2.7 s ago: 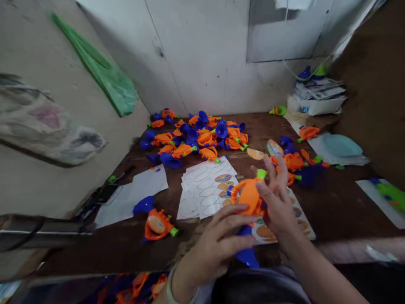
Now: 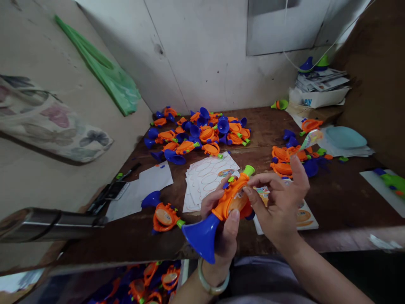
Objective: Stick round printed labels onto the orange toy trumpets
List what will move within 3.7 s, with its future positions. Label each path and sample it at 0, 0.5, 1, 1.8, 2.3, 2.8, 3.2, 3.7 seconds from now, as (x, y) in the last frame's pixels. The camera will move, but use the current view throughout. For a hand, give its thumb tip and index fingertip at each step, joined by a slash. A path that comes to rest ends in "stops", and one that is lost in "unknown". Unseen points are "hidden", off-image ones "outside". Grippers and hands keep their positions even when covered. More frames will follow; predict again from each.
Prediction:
orange toy trumpet: (233, 199) (249, 178) (226, 191) (229, 192) (227, 193) (228, 194) (224, 197) (168, 205)
orange oval label: (237, 203) (250, 180) hidden hidden hidden hidden hidden hidden
colourful oval label: (311, 139) (326, 131) (256, 188) (239, 195) (234, 197) (233, 198) (232, 195) hidden
left hand: (234, 208)/(223, 195) (245, 209)/(233, 187) (217, 190)/(216, 177) (235, 210)/(222, 183) (230, 203)/(221, 184) (231, 209)/(222, 188) (224, 214)/(214, 193) (171, 222)/(176, 200)
right hand: (247, 184)/(283, 156) (255, 178)/(300, 147) (252, 176)/(262, 175) (236, 197)/(252, 189) (240, 189)/(247, 188) (238, 185)/(243, 186) (219, 195)/(245, 154) (261, 190)/(258, 180)

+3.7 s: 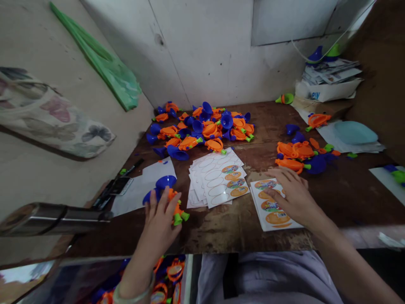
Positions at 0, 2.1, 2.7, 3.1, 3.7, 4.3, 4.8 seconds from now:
orange toy trumpet: (215, 144) (215, 144) (215, 144) (215, 144) (216, 141) (259, 209) (234, 191)
partly used sticker sheet: (225, 183) (236, 204) (237, 219) (241, 218) (214, 175) stops
orange oval label: hidden hidden hidden (249, 188) (257, 164) (265, 139) (266, 160)
colourful oval label: hidden hidden (247, 164) (257, 184) (280, 153) (306, 116) (327, 120)
left hand: (176, 218)/(181, 196) (234, 180)/(229, 186) (242, 178)/(238, 170) (238, 179)/(238, 171) (227, 145)/(224, 138) (252, 234)/(254, 194) (233, 203)/(224, 175)
right hand: (266, 186)/(263, 176) (246, 222)/(241, 236) (250, 197)/(246, 184) (256, 200)/(242, 199) (267, 200)/(261, 199) (258, 174)/(302, 134) (274, 167)/(314, 135)

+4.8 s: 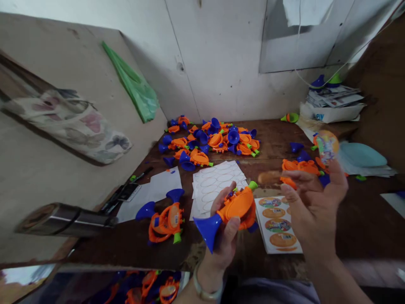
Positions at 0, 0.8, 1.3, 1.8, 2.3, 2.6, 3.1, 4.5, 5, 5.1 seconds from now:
orange toy trumpet: (238, 207) (246, 207) (247, 207) (247, 205) (250, 207) (250, 207) (257, 204) (246, 209) stops
orange oval label: (270, 178) (252, 211) (253, 210) (252, 210) (255, 212) (253, 213) (258, 208) hidden hidden hidden
colourful oval label: (327, 146) (288, 158) (289, 158) (290, 156) (296, 153) (298, 152) (302, 154) (251, 212) stops
left hand: (237, 219)/(229, 190) (254, 228)/(239, 194) (249, 222)/(238, 194) (247, 217)/(237, 194) (250, 225)/(240, 199) (249, 223)/(240, 199) (252, 220)/(250, 196) (252, 225)/(241, 193) (250, 221)/(241, 195) (249, 223)/(241, 196)
right hand: (278, 186)/(316, 159) (257, 206)/(293, 172) (258, 208)/(297, 174) (258, 206)/(296, 173) (261, 201)/(298, 172) (258, 195)/(285, 172) (269, 187)/(299, 164) (256, 202)/(263, 203) stops

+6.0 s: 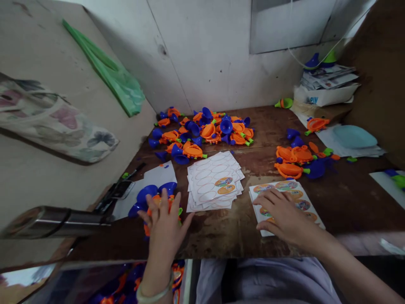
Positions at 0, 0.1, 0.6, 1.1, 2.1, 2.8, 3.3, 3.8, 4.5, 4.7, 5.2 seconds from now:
orange toy trumpet: (162, 203) (176, 202) stops
orange toy trumpet: (192, 150) (192, 150) (192, 150) (192, 150) (192, 150) (192, 150) (192, 150) (192, 149) (225, 184) (237, 187) (219, 179)
partly used sticker sheet: (216, 184) (216, 184) (216, 179) (221, 192) (290, 190) (308, 138) (265, 177) (198, 166) stops
orange oval label: hidden hidden hidden hidden (303, 194) (320, 149) (279, 178) (261, 163) (230, 137) (255, 145) (235, 180)
colourful oval label: hidden hidden hidden hidden (348, 194) (333, 117) (289, 165) (279, 148) (258, 113) (277, 118) (262, 126)
left hand: (187, 207)/(181, 193) (205, 200)/(202, 186) (207, 190)/(212, 181) (218, 200)/(208, 176) (265, 146)/(254, 145) (278, 126)/(270, 127) (247, 142)/(246, 144) (216, 156)/(215, 149) (233, 188)/(240, 184) (227, 204)/(237, 177) (220, 194)/(214, 165)
right hand: (258, 219)/(251, 206) (251, 213)/(244, 200) (233, 178)/(234, 174) (231, 190)/(239, 185) (337, 184)/(352, 179) (324, 147)/(355, 111) (292, 181)/(284, 176) unknown

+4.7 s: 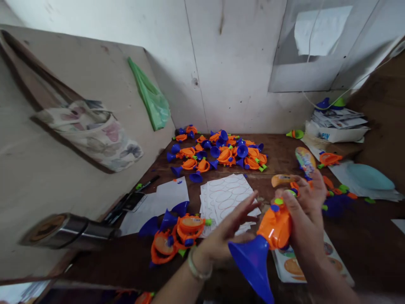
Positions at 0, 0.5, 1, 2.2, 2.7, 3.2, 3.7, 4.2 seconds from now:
orange toy trumpet: (275, 225) (248, 211) (254, 210) (253, 212) (270, 194) (248, 211) (251, 216) (252, 214)
orange oval label: (283, 181) (265, 214) (260, 215) (258, 216) (267, 198) hidden hidden hidden
colourful oval label: (306, 160) (293, 166) (290, 174) (283, 172) (295, 166) (254, 227) (255, 222) (256, 220)
left hand: (259, 241)/(264, 210) (251, 228)/(237, 193) (262, 230)/(244, 198) (254, 222)/(243, 202) (250, 215)/(249, 199) (255, 223)/(241, 196) (257, 234)/(247, 199) (256, 228)/(248, 201)
right hand: (276, 192)/(307, 170) (271, 202)/(305, 175) (262, 212)/(297, 186) (265, 200)/(288, 178) (273, 196)/(300, 174) (259, 218)/(263, 213) (258, 211)/(264, 210) (257, 211)/(263, 210)

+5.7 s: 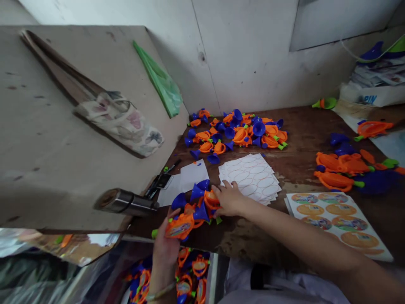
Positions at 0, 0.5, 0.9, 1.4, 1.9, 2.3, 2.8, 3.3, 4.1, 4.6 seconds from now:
full sticker sheet: (335, 223) (335, 223) (335, 223) (335, 223) (330, 219) (344, 224) (312, 198) (309, 223) (293, 223) (286, 215)
colourful oval label: hidden hidden hidden hidden hidden hidden hidden hidden (276, 186) (290, 205)
right hand: (212, 217)/(208, 186) outside/(137, 303) (259, 249)/(261, 251) (342, 253)/(309, 232) (326, 239)/(317, 240) (355, 255)/(336, 252) (320, 215)/(311, 202) (301, 212)/(290, 202) (294, 221)/(285, 198) (293, 216)/(284, 214)

